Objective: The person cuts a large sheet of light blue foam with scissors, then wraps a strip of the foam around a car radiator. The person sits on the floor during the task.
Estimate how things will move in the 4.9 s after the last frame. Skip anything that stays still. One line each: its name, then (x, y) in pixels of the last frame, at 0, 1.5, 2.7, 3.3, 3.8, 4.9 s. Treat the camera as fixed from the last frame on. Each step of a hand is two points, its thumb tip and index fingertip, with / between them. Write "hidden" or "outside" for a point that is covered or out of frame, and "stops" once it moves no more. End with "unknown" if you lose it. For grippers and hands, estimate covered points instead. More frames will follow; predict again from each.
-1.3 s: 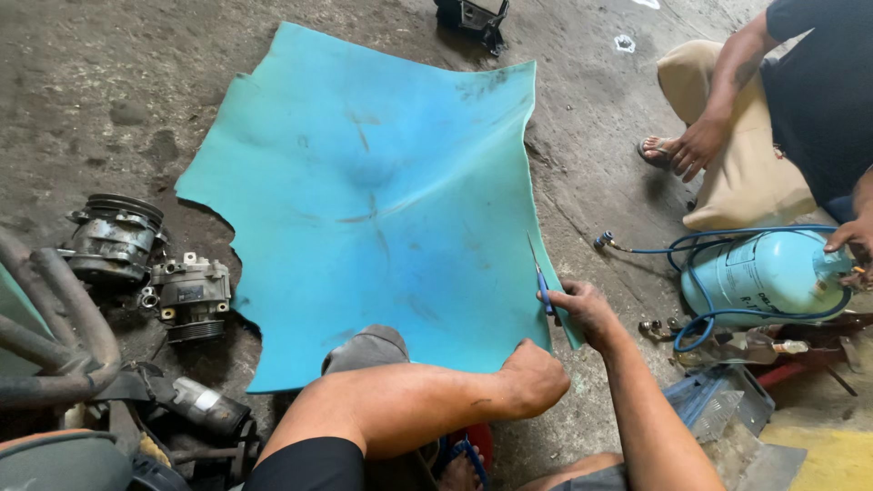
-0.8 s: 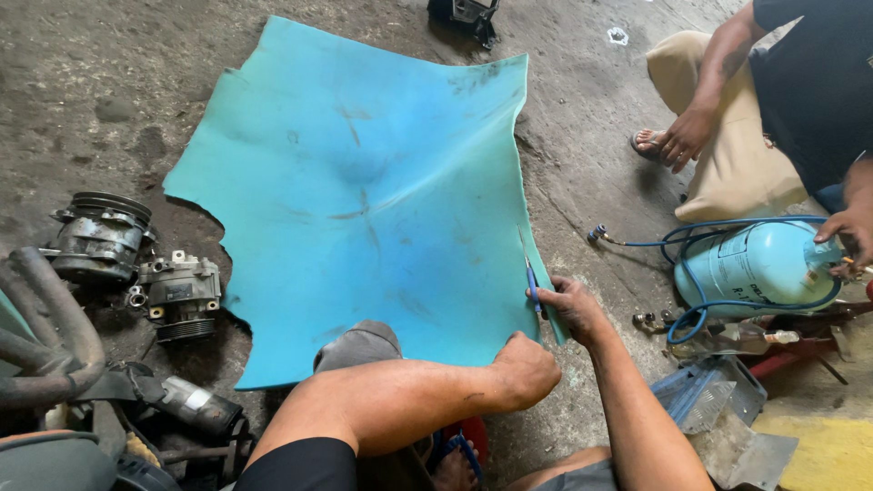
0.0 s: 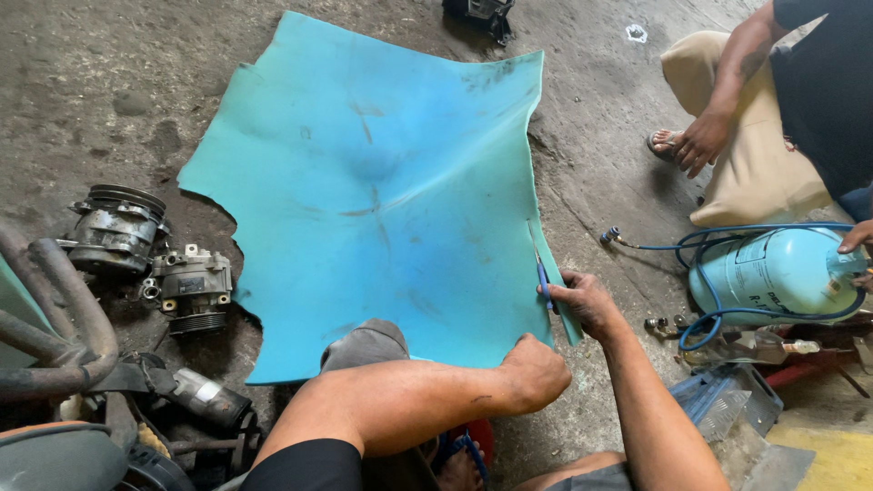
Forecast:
large light blue foam sheet: (382, 205) (382, 203) (357, 196) (547, 308) (564, 475) (533, 367)
blue-handled scissors: (542, 276) (540, 274) (529, 196) (837, 481) outside outside
left hand: (541, 385)/(536, 384) (539, 388)/(534, 388) (491, 240)/(484, 244) outside outside outside
right hand: (543, 290)/(541, 282) (538, 287)/(538, 282) (535, 207)/(536, 215) outside/(845, 468) outside outside

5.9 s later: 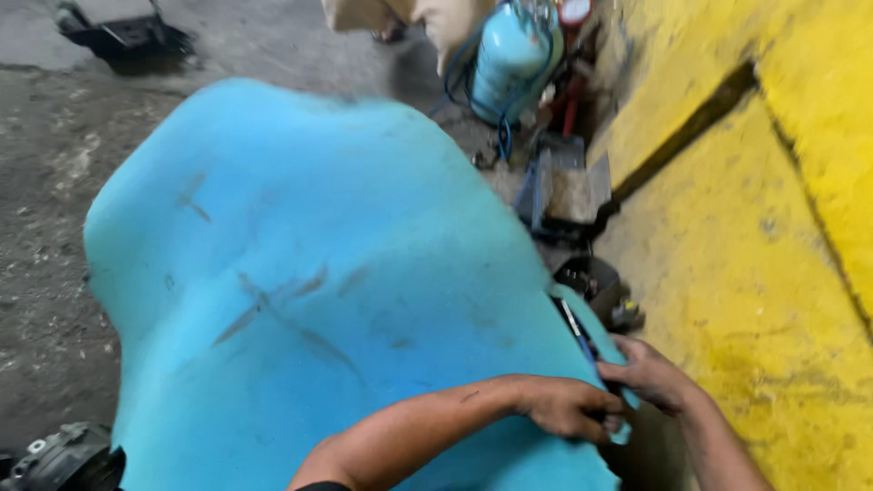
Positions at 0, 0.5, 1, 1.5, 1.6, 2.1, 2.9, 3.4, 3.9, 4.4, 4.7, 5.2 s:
large light blue foam sheet: (327, 293) (327, 286) (318, 289) (310, 286) (309, 287) (298, 292) (312, 296) stops
blue-handled scissors: (587, 345) (624, 439) (559, 385) (563, 384) (555, 382) (550, 395) (531, 373) (525, 378) (525, 378) (525, 373) stops
left hand: (609, 443)/(608, 438) (556, 457)/(565, 440) (517, 412)/(518, 407) (483, 392)/(504, 353) (495, 407)/(527, 365) (490, 407)/(522, 365) (509, 453)/(542, 407) (505, 458)/(541, 412) (506, 462)/(539, 414) (508, 466)/(543, 416) stops
right hand: (594, 365)/(589, 346) (638, 460)/(640, 442) (578, 403)/(558, 400) (579, 394)/(563, 400) (572, 394)/(555, 397) (568, 406)/(546, 403) (539, 386)/(523, 380) (531, 394)/(520, 387) (530, 394)/(520, 390) (529, 387)/(519, 382) stops

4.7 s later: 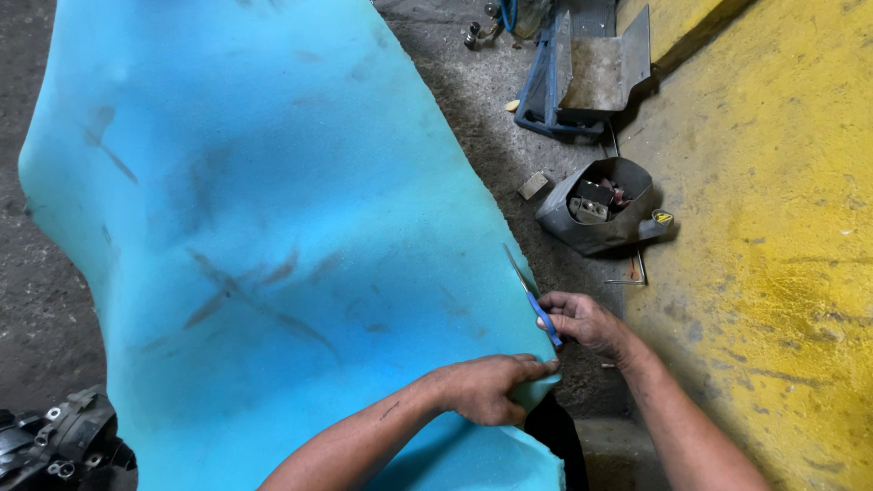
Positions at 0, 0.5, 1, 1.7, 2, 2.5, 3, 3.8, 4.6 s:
large light blue foam sheet: (280, 250) (277, 249) (292, 249) (290, 251) (291, 249) (293, 251) (282, 241) (279, 220) (281, 213)
blue-handled scissors: (536, 304) (536, 302) (536, 296) (530, 296) (529, 289) (519, 273) (528, 276) (523, 270) (521, 260)
left hand: (518, 422)/(556, 362) (518, 422)/(556, 360) (523, 430)/(565, 369) (521, 430)/(562, 371) (520, 432)/(561, 373) (505, 275)/(474, 228) (510, 307)/(507, 256) (507, 298)/(503, 249) (509, 297)/(505, 250)
right hand: (541, 322)/(529, 313) (540, 323)/(530, 313) (540, 311)/(529, 306) (537, 316)/(531, 311) (533, 304)/(527, 306) (526, 289)/(516, 288) (532, 289)/(521, 287) (532, 286)/(519, 285) (528, 275)/(514, 272)

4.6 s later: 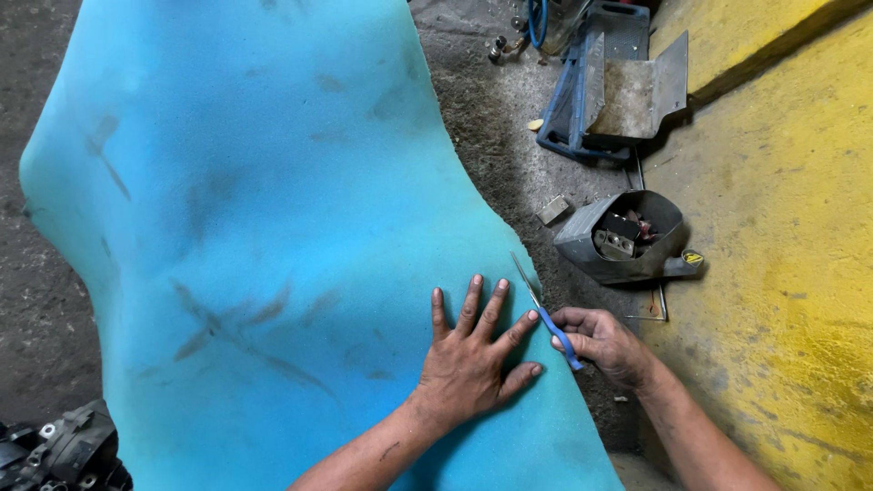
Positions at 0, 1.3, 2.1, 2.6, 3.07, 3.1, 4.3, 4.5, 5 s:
large light blue foam sheet: (289, 266) (292, 259) (295, 259) (296, 258) (294, 257) (294, 257) (301, 290) (307, 301) (310, 306)
blue-handled scissors: (548, 319) (541, 309) (535, 298) (529, 283) (529, 288) (529, 288) (549, 366) (539, 399) (549, 403)
left hand: (540, 372)/(535, 315) (539, 376)/(535, 317) (539, 373)/(535, 316) (539, 373)/(537, 315) (539, 373)/(538, 314) (539, 373)/(539, 314) (544, 440)/(549, 424) (533, 468)/(547, 449) (476, 418)/(501, 376)
right hand: (558, 341)/(539, 329) (550, 330)/(533, 325) (543, 318)/(531, 315) (539, 297)/(531, 307) (537, 304)/(527, 306) (538, 305)/(528, 306) (565, 395)/(543, 377) (554, 434)/(536, 407) (557, 432)/(543, 408)

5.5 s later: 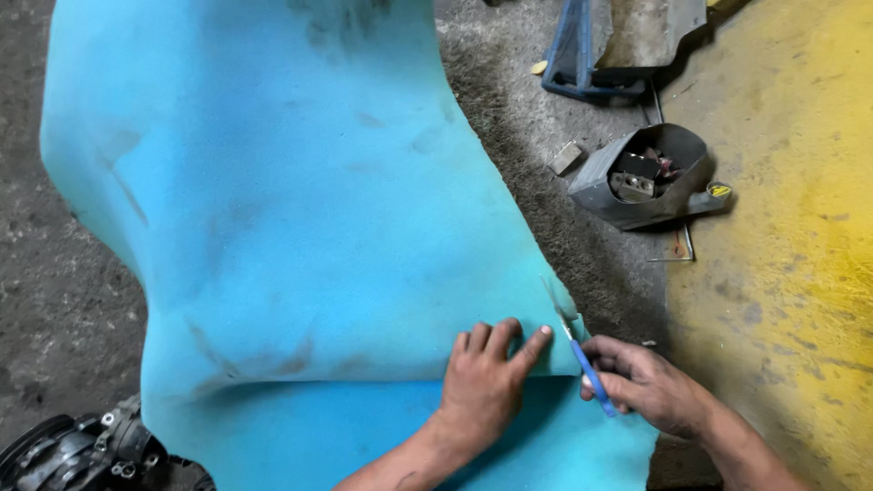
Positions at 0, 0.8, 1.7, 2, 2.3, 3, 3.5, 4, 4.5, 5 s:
large light blue foam sheet: (321, 266) (322, 269) (327, 288) (338, 281) (342, 255) (311, 263) (305, 266) (297, 266) (299, 260) (300, 257)
blue-handled scissors: (580, 353) (568, 353) (580, 351) (576, 348) (578, 351) (564, 351) (565, 348) (564, 345) (564, 330) (564, 330)
left hand: (525, 373)/(545, 328) (468, 218)/(450, 212) (414, 184)/(370, 155) (437, 188)/(399, 160) (513, 302)/(481, 243) (519, 307)/(487, 254) stops
right hand: (586, 381)/(569, 360) (569, 385)/(565, 364) (598, 393)/(576, 335) (591, 390)/(577, 341) (590, 383)/(573, 366) (569, 379)/(564, 369) (570, 377)/(566, 372) (566, 374)/(561, 362) (573, 356)/(568, 354) (567, 358)/(563, 350)

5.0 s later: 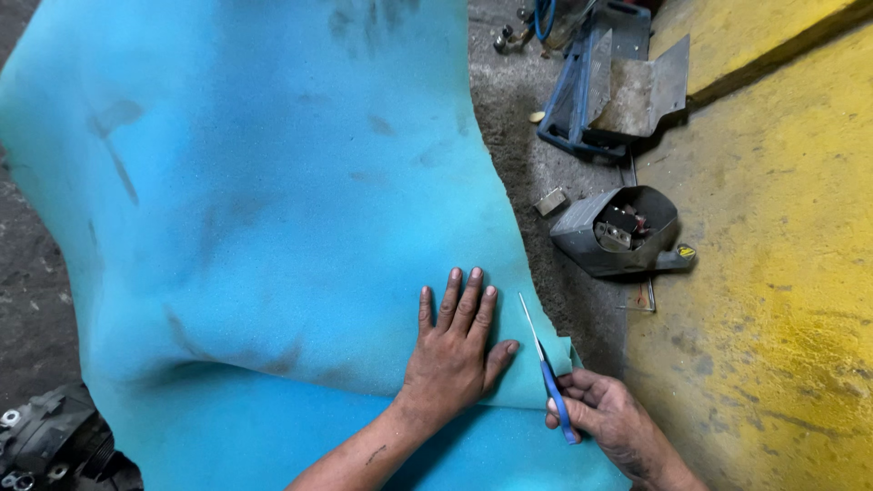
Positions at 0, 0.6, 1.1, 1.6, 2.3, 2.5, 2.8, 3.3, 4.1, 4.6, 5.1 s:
large light blue foam sheet: (293, 266) (313, 327) (362, 395) (381, 299) (399, 262) (400, 260) (401, 262) (412, 275) (408, 275) (390, 265) (417, 279)
blue-handled scissors: (548, 372) (629, 380) (704, 469) (629, 477) (607, 481) (604, 479) (602, 476) (617, 475) (603, 458) (591, 460) (612, 446)
left hand: (516, 347)/(490, 289) (591, 408)/(600, 337) outside outside/(626, 474) outside/(612, 469) outside/(609, 471) (588, 487)/(610, 467) outside/(614, 476) outside/(619, 458) (559, 321)/(533, 309) (566, 295)/(557, 290)
right hand: (550, 402)/(543, 392) (645, 414)/(616, 384) outside/(690, 458) outside outside outside outside outside outside/(595, 454) outside/(593, 455) (613, 485)/(604, 447)

